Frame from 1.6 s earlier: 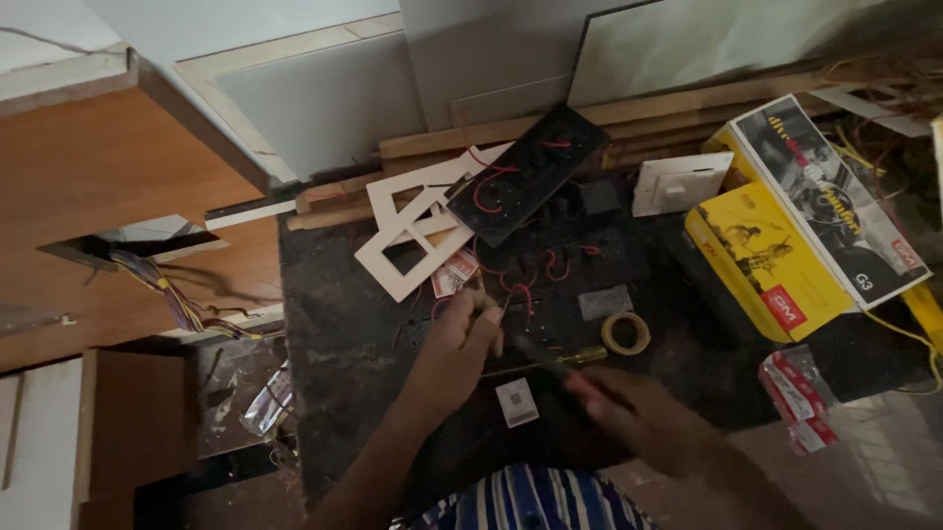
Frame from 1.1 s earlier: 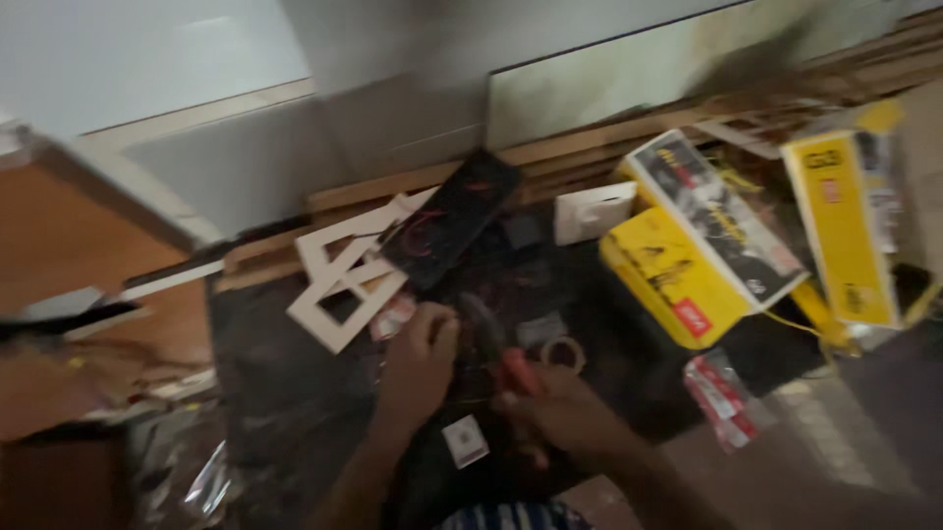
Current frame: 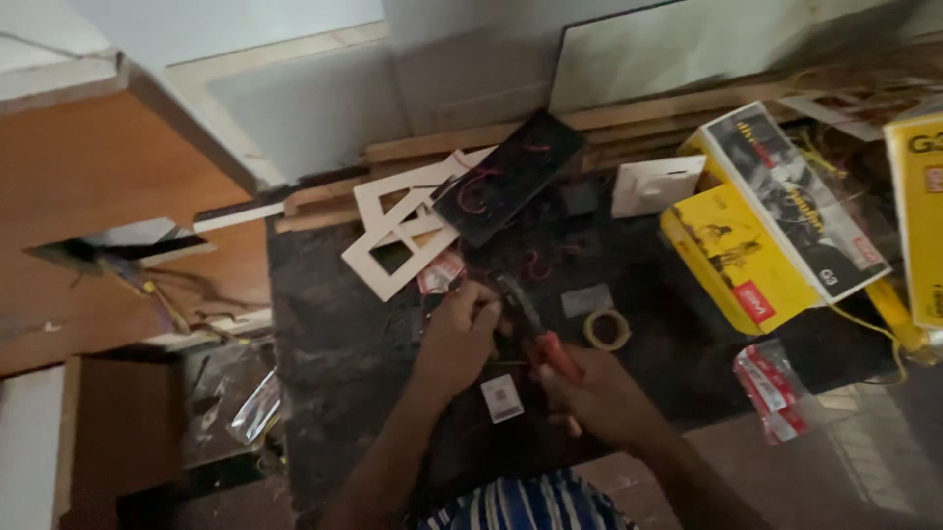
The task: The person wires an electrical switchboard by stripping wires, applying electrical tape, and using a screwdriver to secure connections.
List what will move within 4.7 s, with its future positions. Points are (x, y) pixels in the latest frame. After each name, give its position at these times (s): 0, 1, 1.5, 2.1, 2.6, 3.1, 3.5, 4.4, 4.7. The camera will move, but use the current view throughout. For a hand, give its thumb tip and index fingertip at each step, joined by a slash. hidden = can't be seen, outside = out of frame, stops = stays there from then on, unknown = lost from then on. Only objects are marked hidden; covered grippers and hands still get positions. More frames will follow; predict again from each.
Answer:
red-handled pliers: (545, 346) (539, 350) (540, 359) (562, 356) (552, 356) (565, 345) (542, 406) (528, 413) (536, 422)
yellow screwdriver: (516, 364) (516, 364) (516, 364) (516, 364) (516, 364) (516, 364) (516, 364) (526, 379) (530, 385)
left hand: (494, 305)/(494, 310) (495, 320)/(499, 322) (496, 324)/(499, 327) (547, 358)/(507, 347) (509, 330)/(499, 336) (507, 315)/(478, 349) (467, 317)/(475, 317) (479, 340)/(490, 332) (479, 339)/(490, 334)
right hand: (538, 368)/(537, 378) (542, 375)/(538, 364) (543, 376)/(539, 373) (563, 376)/(564, 371) (551, 382)/(563, 386) (548, 345)/(545, 341) (538, 427)/(534, 383) (520, 404)/(533, 379) (551, 405)/(557, 392)

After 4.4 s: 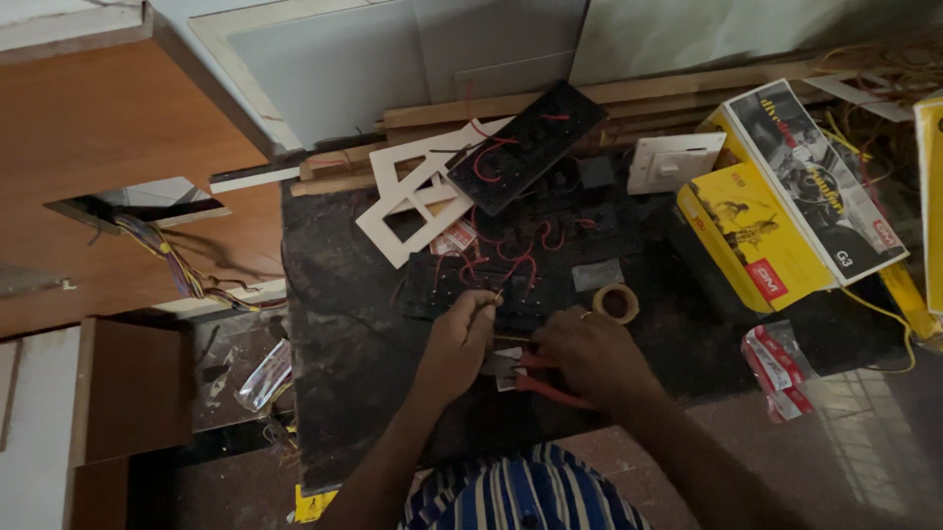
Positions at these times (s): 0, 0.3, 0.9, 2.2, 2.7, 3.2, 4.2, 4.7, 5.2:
red-handled pliers: (536, 375) (550, 391) stops
yellow screwdriver: (539, 343) (538, 347) (558, 360) (564, 351) (580, 298) (596, 277) (595, 278) (593, 284) (577, 283)
thin black wire: hidden hidden (371, 318) (377, 307) (369, 295) (380, 313) hidden hidden (388, 331)
left hand: (489, 310)/(499, 302) (489, 308)/(500, 304) (527, 328)/(528, 335) (532, 324)/(535, 320) (529, 326)/(527, 322) (538, 319)/(538, 321) (541, 326)/(530, 331) stops
right hand: (528, 373)/(541, 350) (559, 376)/(565, 364) (558, 336)/(552, 326) (556, 359)/(557, 325) (556, 317)/(552, 319) (555, 307)/(547, 311) (606, 298)/(594, 274) (587, 291)/(599, 283) (585, 302)/(576, 278)

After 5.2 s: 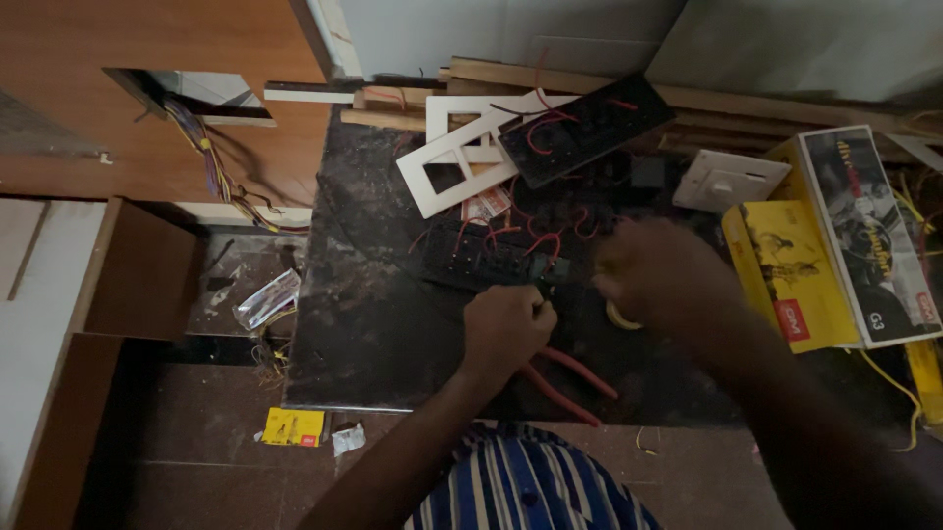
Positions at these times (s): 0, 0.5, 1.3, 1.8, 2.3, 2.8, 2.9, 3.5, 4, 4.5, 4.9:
yellow screwdriver: (597, 268) (564, 265) hidden hidden hidden hidden hidden hidden hidden hidden hidden
right hand: (601, 289)/(597, 263) (571, 278)/(593, 271) (557, 272)/(578, 254) (560, 279)/(586, 257) (552, 274)/(583, 255) (565, 278)/(580, 259) (567, 268)/(585, 245) (569, 263)/(591, 253) (562, 274)/(586, 262) (564, 283)/(574, 261) (575, 270)/(583, 258)

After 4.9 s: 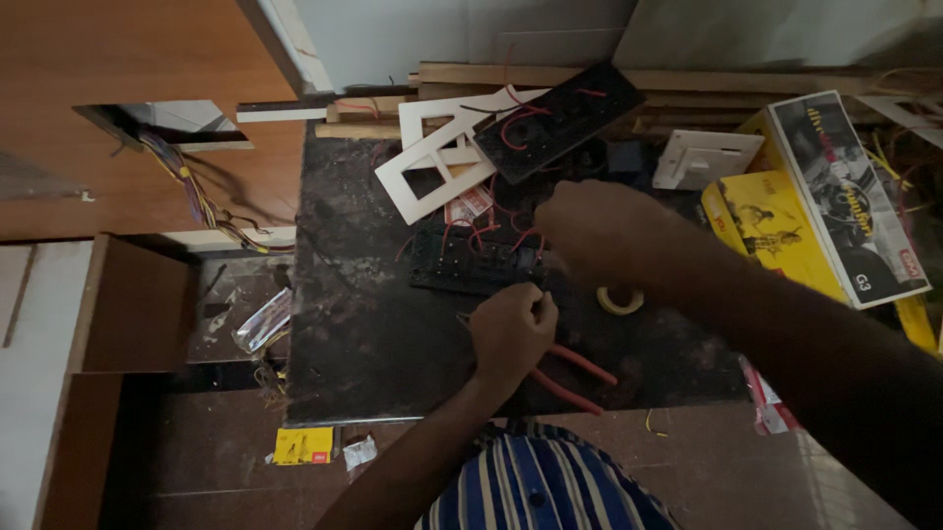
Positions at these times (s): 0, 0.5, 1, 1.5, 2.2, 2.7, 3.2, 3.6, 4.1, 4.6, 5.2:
black switchboard with red wire loops: (489, 265) (489, 265) (489, 265) (489, 265) (475, 275) (465, 275) (462, 272) stops
left hand: (548, 296)/(536, 309) (549, 295)/(536, 309) (549, 292)/(537, 300) (546, 292)/(537, 270) (535, 294)/(528, 277) (528, 290)/(521, 270) (527, 288)/(520, 272) (523, 285)/(516, 269) stops
right hand: (564, 263)/(572, 251) (563, 260)/(556, 249) (570, 263)/(564, 253) (578, 279)/(559, 262) (540, 277)/(550, 268) (538, 271)/(546, 268) (518, 285)/(530, 255) (513, 285)/(534, 268) (542, 271)/(551, 265) (542, 280)/(557, 276) (506, 282)/(534, 253)

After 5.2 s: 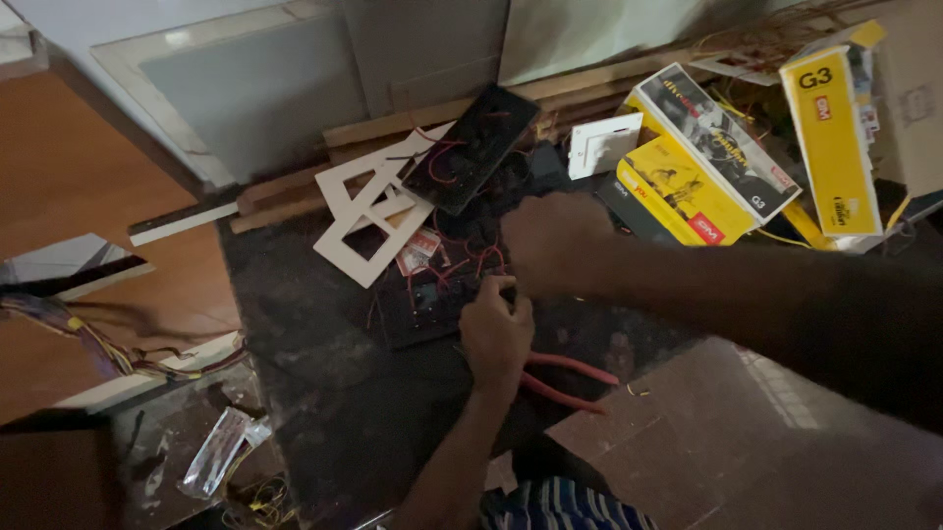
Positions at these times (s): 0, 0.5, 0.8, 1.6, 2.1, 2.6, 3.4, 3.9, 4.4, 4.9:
red-handled pliers: (535, 371) (535, 371) (535, 371) (535, 371) (535, 371) (530, 358) (412, 383) (402, 374) (398, 368) (423, 378)
yellow screwdriver: hidden hidden hidden (577, 246) (600, 242) stops
thin black wire: hidden hidden hidden hidden (448, 350) (379, 342) (362, 340) (364, 340) (366, 338) (370, 345)
left hand: (521, 295)/(506, 283) (524, 289)/(508, 286) (523, 291)/(508, 287) (539, 311)/(513, 274) (457, 377)/(451, 370) (354, 341)/(359, 333) (359, 332)/(343, 334) (363, 342)/(352, 342) (360, 338)/(350, 337) (363, 352)/(357, 344)
right hand: (522, 284)/(534, 251) (542, 283)/(547, 274) (530, 293)/(534, 260) (603, 247)/(601, 239) (560, 374)/(559, 335) (566, 390)/(555, 352) (434, 435)/(435, 436) (419, 417)/(420, 417) (413, 408)/(421, 413) (419, 416)/(435, 421)

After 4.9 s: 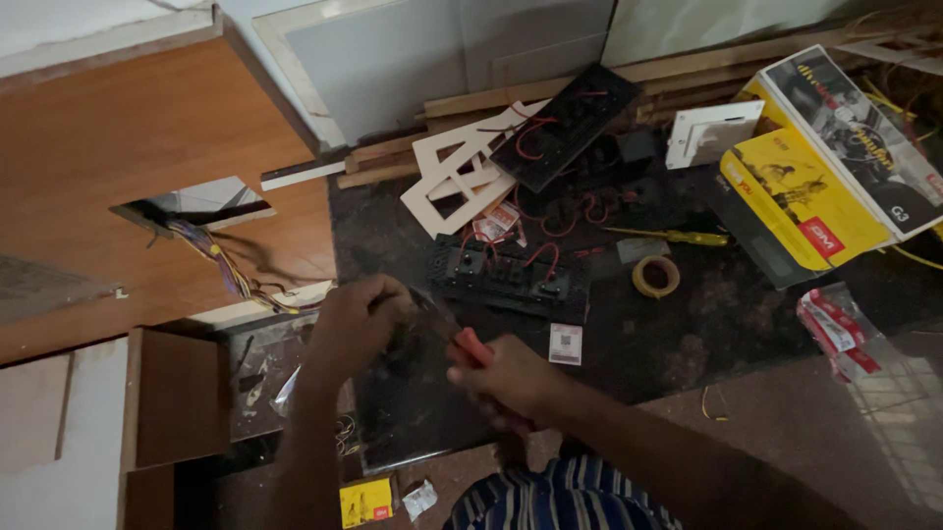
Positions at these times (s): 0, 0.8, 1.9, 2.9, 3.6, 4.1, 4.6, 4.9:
right hand: (448, 372)/(464, 381) (444, 362)/(446, 375) (459, 358)/(465, 390) (452, 355)/(444, 382) (454, 363)/(458, 389) (452, 365)/(447, 375) stops

